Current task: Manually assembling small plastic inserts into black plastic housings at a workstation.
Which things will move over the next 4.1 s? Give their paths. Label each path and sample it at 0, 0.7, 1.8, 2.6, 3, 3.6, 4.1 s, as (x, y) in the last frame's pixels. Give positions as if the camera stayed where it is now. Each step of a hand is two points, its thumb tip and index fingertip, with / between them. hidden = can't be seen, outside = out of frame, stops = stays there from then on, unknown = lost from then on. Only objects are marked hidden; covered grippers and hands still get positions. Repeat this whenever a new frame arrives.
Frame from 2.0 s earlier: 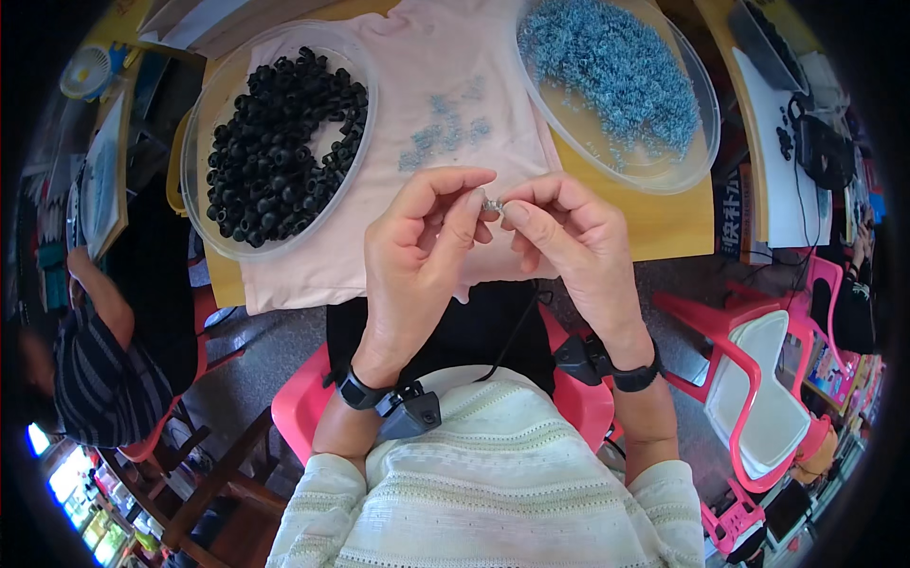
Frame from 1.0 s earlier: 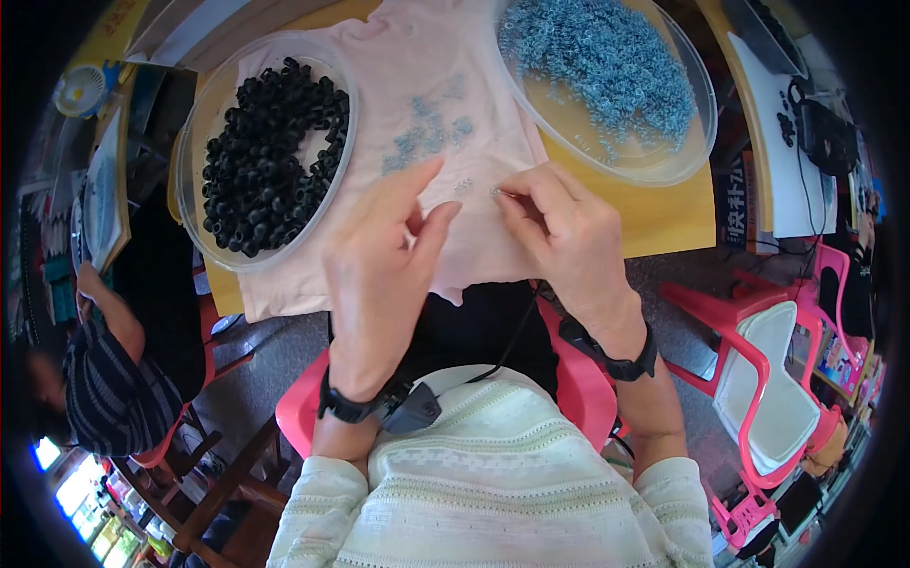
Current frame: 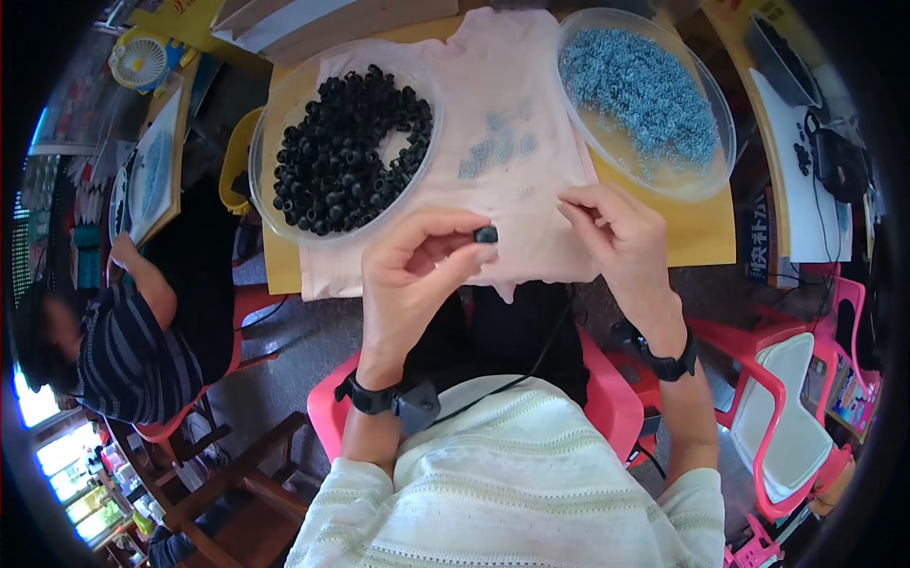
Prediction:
black round plastic housing: (486, 234) (538, 290) (516, 257) (404, 298) (415, 295) (448, 242) (524, 295)
small metal spring: hidden (556, 291) hidden (411, 302) (422, 298) (453, 238) (535, 287)
small black plastic insert: hidden hidden hidden hidden hidden (504, 218) (548, 294)
left hand: (481, 249)/(478, 221) (523, 303)/(533, 264) (499, 267)/(513, 240) (394, 313)/(402, 281) (404, 304)/(416, 279) (423, 258)/(443, 230) (497, 306)/(518, 276)
right hand: (571, 209)/(571, 199) (571, 301)/(570, 281) (536, 281)/(526, 256) (412, 153)/(414, 147) (406, 157)/(404, 149) (521, 228)/(500, 187) (567, 303)/(555, 266)

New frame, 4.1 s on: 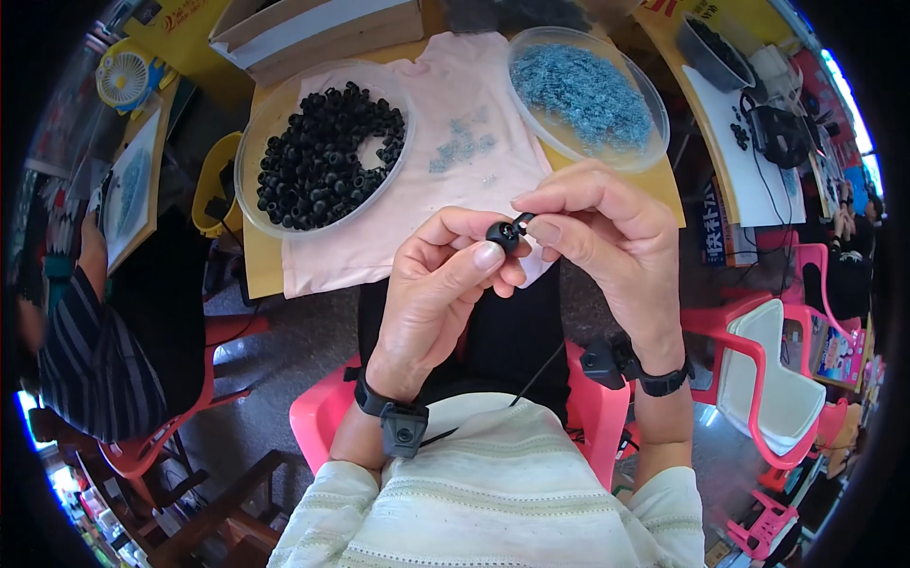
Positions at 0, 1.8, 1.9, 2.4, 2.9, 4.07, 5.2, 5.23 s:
black round plastic housing: (502, 237) (508, 222) (511, 220) (503, 211) (483, 201) hidden hidden hidden
small black plastic insert: (523, 220) (508, 206) (511, 205) (504, 199) (494, 200) hidden hidden hidden
left hand: (480, 247)/(494, 224) (488, 224)/(501, 207) (491, 222)/(507, 208) (486, 208)/(498, 202) (481, 208)/(478, 189) (500, 225)/(503, 204) (506, 231)/(510, 208) (507, 232)/(511, 209)
right hand: (540, 224)/(525, 197) (515, 235)/(515, 194) (517, 235)/(519, 198) (506, 225)/(510, 189) (510, 214)/(510, 197) (504, 171)/(517, 194) stops

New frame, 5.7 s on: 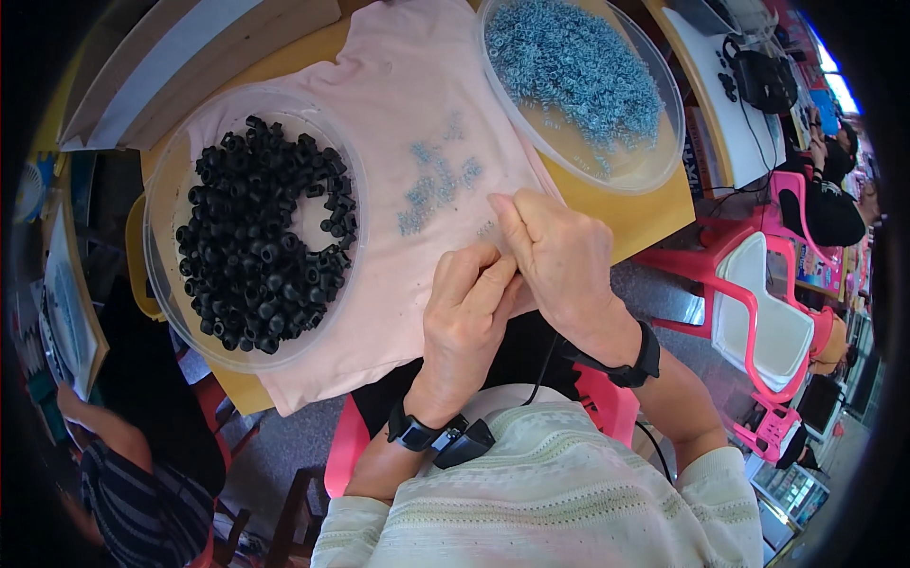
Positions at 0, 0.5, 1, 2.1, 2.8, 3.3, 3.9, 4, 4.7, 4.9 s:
black round plastic housing: hidden hidden (520, 254) (520, 329) (489, 311) (488, 280) hidden hidden hidden hidden
small black plastic insert: hidden hidden hidden (537, 315) (500, 293) (489, 265) hidden hidden hidden hidden
left hand: (512, 280)/(514, 256) (511, 281)/(517, 260) (508, 269)/(508, 247) (495, 349)/(498, 299) (460, 328)/(468, 295) (460, 295)/(472, 266) (204, 237)/(193, 220) (209, 221)/(196, 204) (282, 204)/(274, 178) (265, 209)/(254, 182)
right hand: (497, 205)/(525, 231) (499, 205)/(523, 235) (515, 193)/(532, 224) (561, 329)/(554, 305) (513, 328)/(509, 290) (495, 289)/(505, 267) unknown

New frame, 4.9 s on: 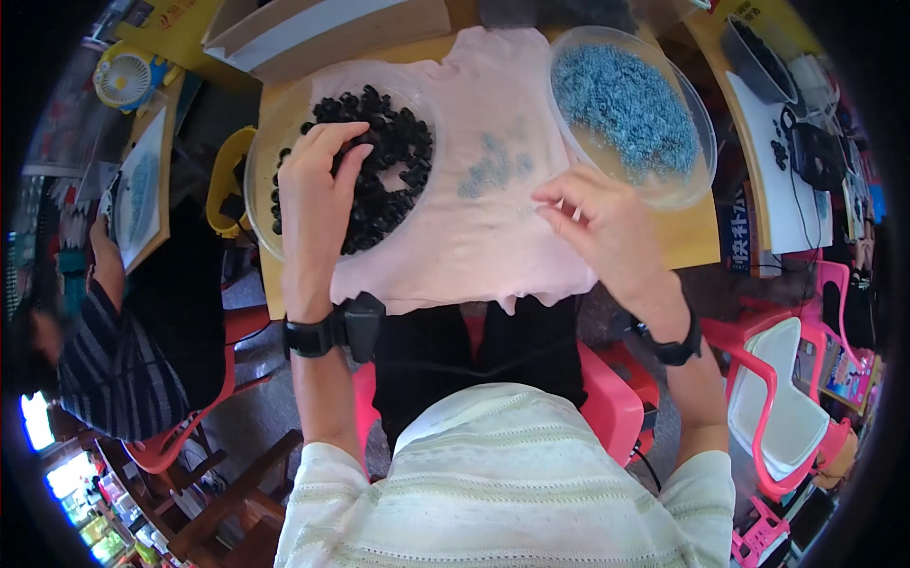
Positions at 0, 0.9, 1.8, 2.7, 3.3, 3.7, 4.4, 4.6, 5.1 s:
black round plastic housing: hidden (445, 238) (544, 276) (441, 265) (455, 298) (455, 316) (479, 321) (493, 315) (530, 318)
small metal spring: (525, 213) hidden (555, 280) (435, 262) (446, 297) (448, 316) (481, 321) (495, 316) (537, 319)
small black plastic insert: hidden hidden hidden hidden hidden (517, 208) (529, 226) (532, 231) (558, 307)
left hand: (365, 151)/(363, 129) (436, 255)/(430, 206) (536, 301)/(535, 258) (426, 273)/(438, 250) (443, 307)/(451, 285) (443, 324)/(449, 300) (467, 331)/(474, 302) (480, 326)/(490, 296) (519, 331)/(522, 302)
right hand: (554, 214)/(549, 196) (561, 224)/(555, 207) (570, 287)/(568, 265) (461, 255)/(441, 224) (413, 171)/(417, 161) (522, 214)/(521, 200) (548, 238)/(535, 226) (542, 243)/(537, 223) (575, 311)/(565, 289)

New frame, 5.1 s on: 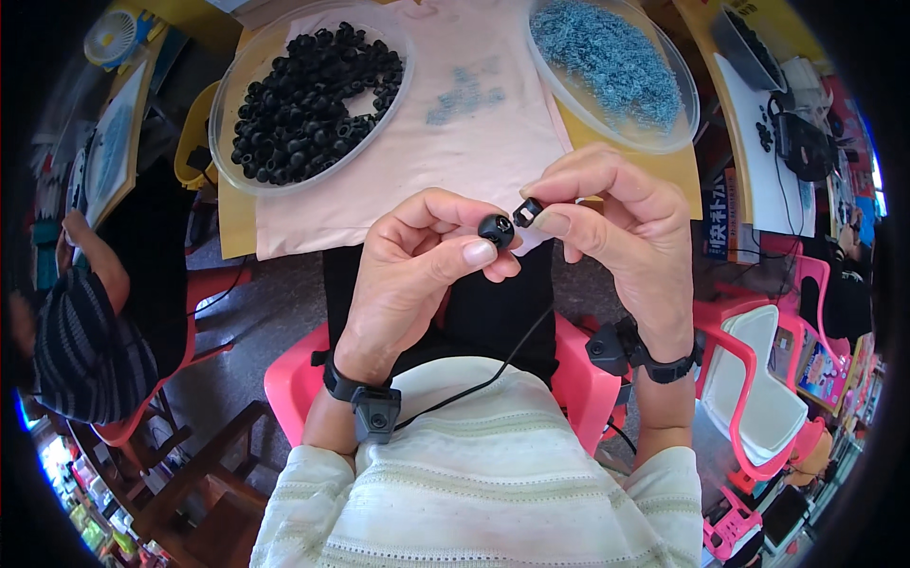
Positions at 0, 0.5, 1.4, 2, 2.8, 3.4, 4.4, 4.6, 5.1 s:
black round plastic housing: (495, 231) (496, 225) (495, 211) (487, 206) (495, 202) (503, 209) (483, 167) (492, 166) hidden
small black plastic insert: (528, 213) (512, 209) (512, 193) (499, 189) (506, 183) (504, 190) (497, 169) (504, 170) hidden
left hand: (481, 243)/(486, 216) (479, 235)/(488, 211) (476, 219)/(489, 193) (464, 215)/(480, 193) (471, 204)/(486, 187) (479, 211)/(488, 202) (482, 175)/(482, 152) (491, 180)/(488, 159) (504, 187)/(509, 161)
right hand: (547, 218)/(535, 192) (530, 219)/(519, 196) (532, 193)/(519, 179) (516, 193)/(508, 177) (520, 192)/(512, 179) (506, 225)/(516, 183) (510, 187)/(517, 172) (520, 181)/(524, 165) (513, 140)/(526, 151)

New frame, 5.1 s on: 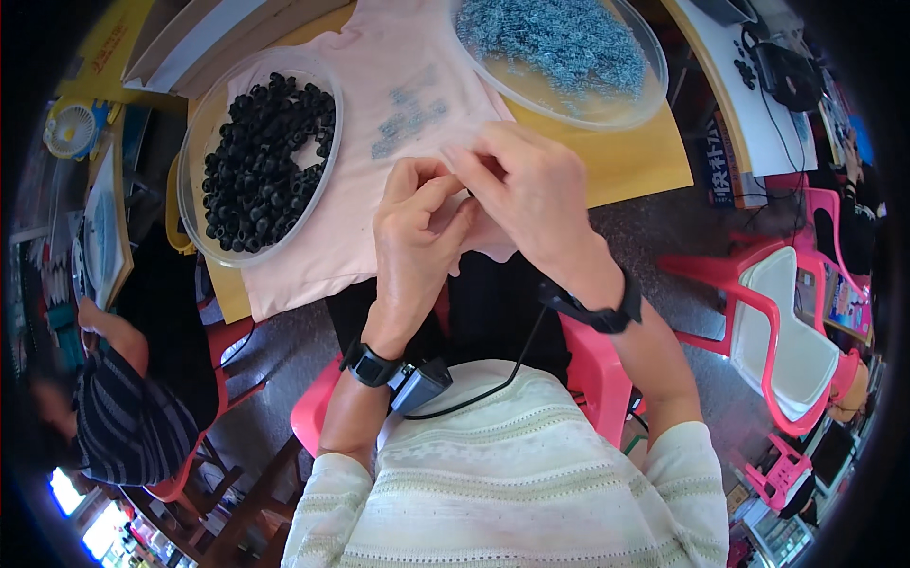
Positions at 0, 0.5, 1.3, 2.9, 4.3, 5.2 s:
black round plastic housing: hidden hidden hidden (429, 192) (433, 210) (448, 190)
left hand: (470, 201)/(469, 174) (475, 215)/(475, 192) (478, 207)/(480, 184) (416, 213)/(432, 190) (407, 225)/(437, 210) (427, 200)/(441, 191)
right hand: (465, 154)/(483, 160) (447, 137)/(478, 164) (442, 134)/(478, 158) (460, 202)/(456, 178) (464, 196)/(448, 184) (464, 202)/(455, 163)

